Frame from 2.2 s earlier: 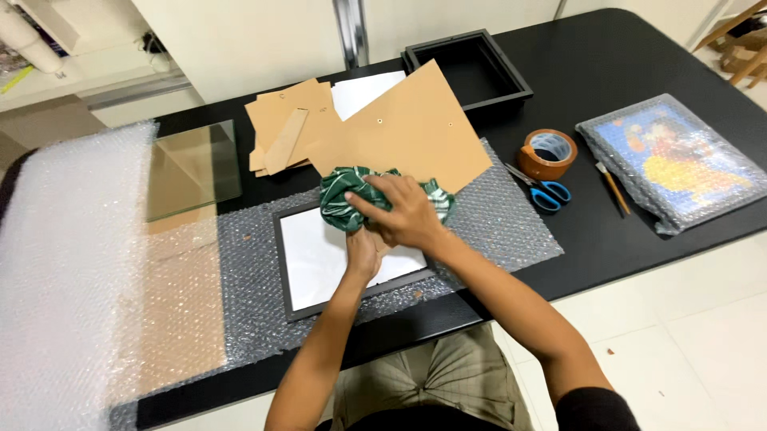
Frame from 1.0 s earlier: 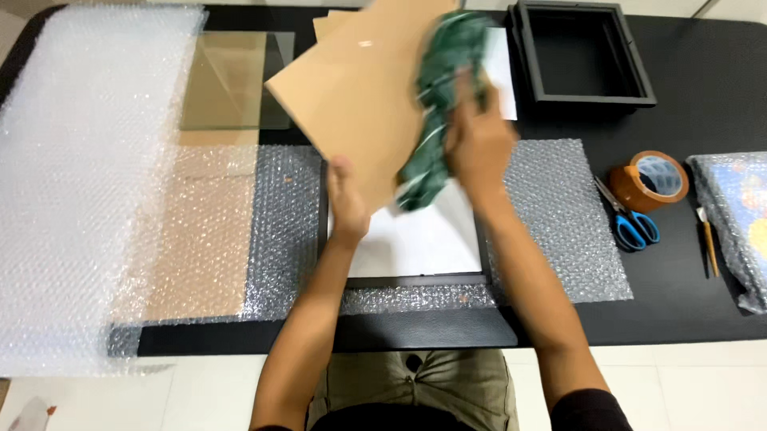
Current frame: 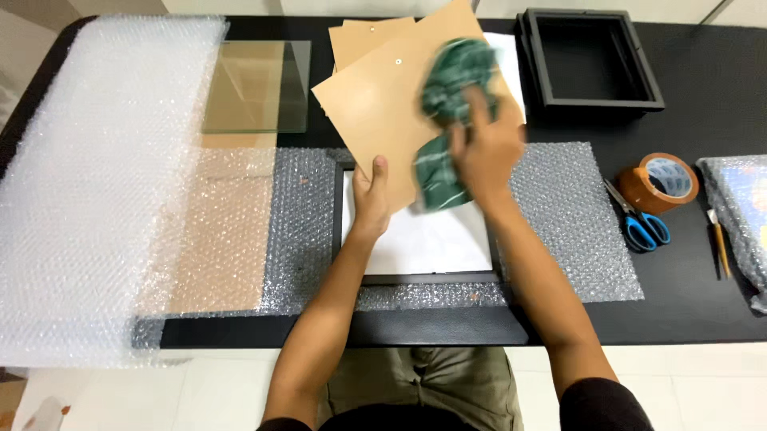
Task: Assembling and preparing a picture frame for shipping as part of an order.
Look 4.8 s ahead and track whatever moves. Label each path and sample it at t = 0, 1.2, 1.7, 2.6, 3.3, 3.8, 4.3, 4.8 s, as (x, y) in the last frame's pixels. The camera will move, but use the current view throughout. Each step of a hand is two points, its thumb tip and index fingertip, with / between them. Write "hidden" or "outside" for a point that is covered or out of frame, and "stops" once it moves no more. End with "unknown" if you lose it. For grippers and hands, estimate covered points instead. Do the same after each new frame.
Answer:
brown backing board with stand: (413, 105) (370, 110) (380, 76) (416, 127) (365, 105) (391, 80) (441, 28) (430, 132)
green plaid cloth: (453, 110) (461, 180) (386, 159) (522, 99) (411, 150) (470, 141) (407, 140) (509, 75)
left hand: (377, 152)/(381, 144) (397, 171)/(338, 144) (404, 179)/(402, 156) (420, 205)/(421, 176) (391, 181)/(387, 157) (379, 166)/(311, 127) (393, 175)/(414, 164) (433, 205)/(437, 205)
right hand: (456, 122)/(467, 91) (457, 175)/(465, 186) (395, 186)/(384, 149) (557, 107)/(567, 59) (440, 158)/(428, 126) (457, 141)/(458, 132) (437, 148)/(433, 142) (506, 90)/(523, 65)

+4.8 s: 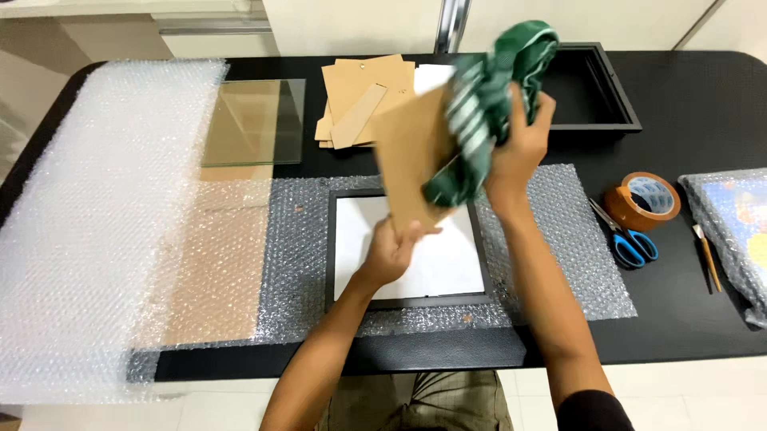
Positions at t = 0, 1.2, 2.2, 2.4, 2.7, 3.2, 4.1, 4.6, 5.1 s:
brown backing board with stand: (419, 156) (556, 183) (591, 209) (621, 196) (459, 224) (410, 173) (451, 165) (421, 219) (416, 234)
green plaid cloth: (489, 102) (664, 222) (682, 279) stops
left hand: (425, 224)/(429, 224) (511, 227)/(522, 224) (525, 265)/(518, 255) (486, 252)/(465, 227) (375, 210)/(405, 186) (334, 180)/(336, 165) (324, 189)/(334, 187) (335, 210)/(340, 204) (325, 217)/(337, 203)
right hand: (487, 115)/(500, 92) (704, 251)/(716, 225) (606, 263)/(615, 255) (612, 259)/(623, 245) (494, 282)/(479, 278) (491, 172)/(484, 154) (522, 182)/(524, 170) (491, 211)/(494, 193) (484, 223)/(486, 203)

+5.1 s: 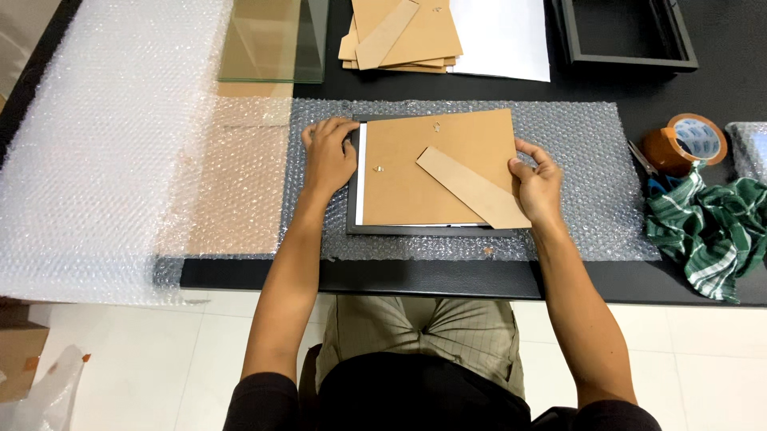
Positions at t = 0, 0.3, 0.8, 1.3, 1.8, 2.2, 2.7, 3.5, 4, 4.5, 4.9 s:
left hand: (346, 142)/(360, 128) (344, 145)/(361, 132) (367, 151)/(361, 136) (370, 148)/(361, 132) (371, 142)/(359, 120) (374, 140)/(358, 125) (375, 146)/(361, 130) (422, 154)/(420, 118) (355, 130)/(375, 103) (344, 127)/(366, 114) (435, 140)/(450, 134)
right hand: (513, 159)/(518, 139) (506, 161)/(509, 141) (496, 167)/(506, 146) (494, 169)/(506, 145) (497, 161)/(506, 141) (493, 170)/(501, 147) (492, 176)/(501, 154) (428, 125)/(425, 128) (398, 133)/(398, 131) (354, 160)/(377, 152) (465, 146)/(470, 142)

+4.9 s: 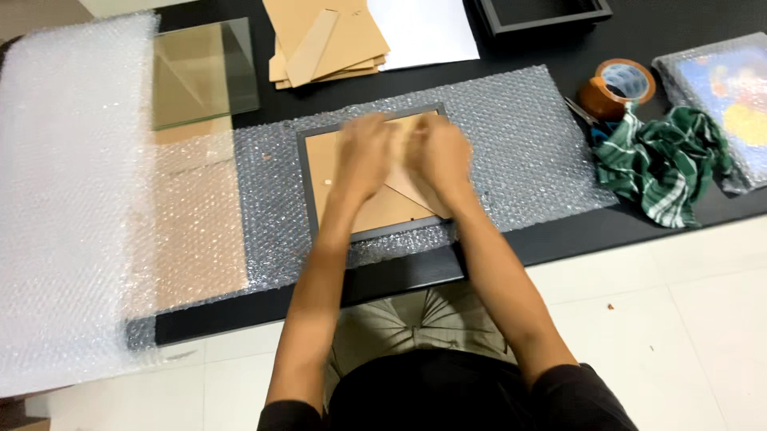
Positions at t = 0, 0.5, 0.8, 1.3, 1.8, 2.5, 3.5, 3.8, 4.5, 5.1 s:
left hand: (380, 141)/(394, 133) (426, 141)/(426, 141) (403, 152)/(413, 150) (396, 169)/(407, 159) (397, 170)/(410, 158) (405, 168)/(399, 146) (472, 164)/(465, 141) (405, 159)/(395, 133) (297, 172)/(300, 160) (366, 154)/(363, 145)
right hand: (408, 141)/(413, 136) (443, 149)/(452, 148) (407, 195)/(414, 191) (405, 224)/(409, 210) (409, 217)/(413, 184) (372, 194)/(366, 163) (553, 169)/(576, 164) (509, 150)/(520, 136) (448, 143)/(455, 135) (542, 152)/(554, 148)

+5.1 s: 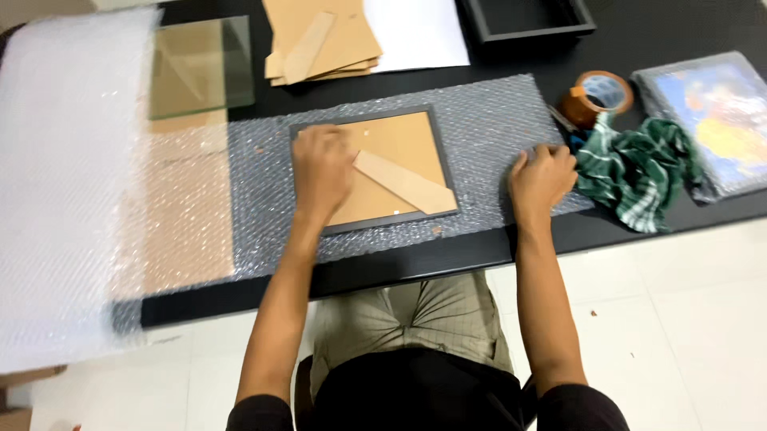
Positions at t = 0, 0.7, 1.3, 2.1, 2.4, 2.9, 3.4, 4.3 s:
long strip of bubble wrap: (270, 194) (393, 162) (373, 171) (356, 178) (348, 179) (294, 177) (289, 178) (367, 164)
left hand: (353, 152)/(351, 143) (380, 109)/(361, 96) (347, 143)/(347, 117) (330, 156)/(338, 134) (311, 146)/(311, 127) (136, 223)/(113, 221) (130, 236)/(121, 236) (288, 144)/(283, 135)
right hand: (524, 156)/(534, 153) (388, 211)/(383, 183) (373, 228)/(375, 221) (353, 248)/(345, 220) (349, 237)/(345, 221) (219, 229)/(221, 231) (199, 237)/(198, 234) (394, 121)/(392, 118)

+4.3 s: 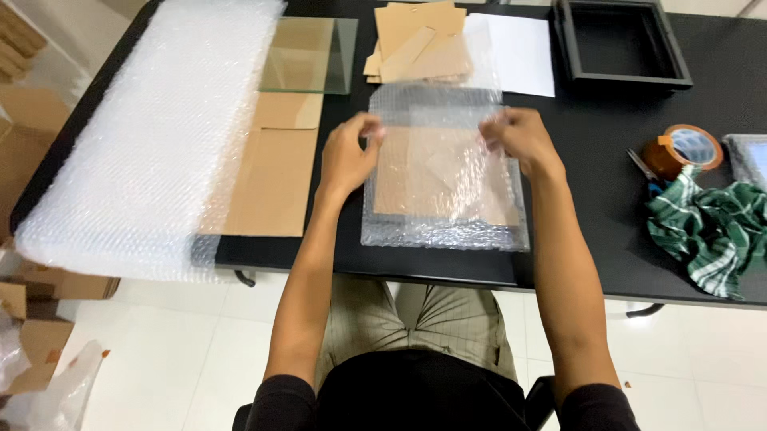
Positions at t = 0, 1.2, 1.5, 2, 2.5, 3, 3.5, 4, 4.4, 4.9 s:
left hand: (385, 131)/(381, 122) (426, 166)/(425, 150) (444, 183)/(442, 160) (427, 170)/(423, 147) (435, 171)/(434, 148) (444, 175)/(450, 148) (470, 168)/(466, 146) (443, 152)/(438, 134) (390, 137)/(391, 134) (392, 137)/(389, 134)
right hand: (482, 131)/(480, 129) (511, 159)/(515, 149) (517, 160)/(513, 150) (505, 167)/(508, 151) (507, 170)/(505, 155) (497, 169)/(512, 150) stops

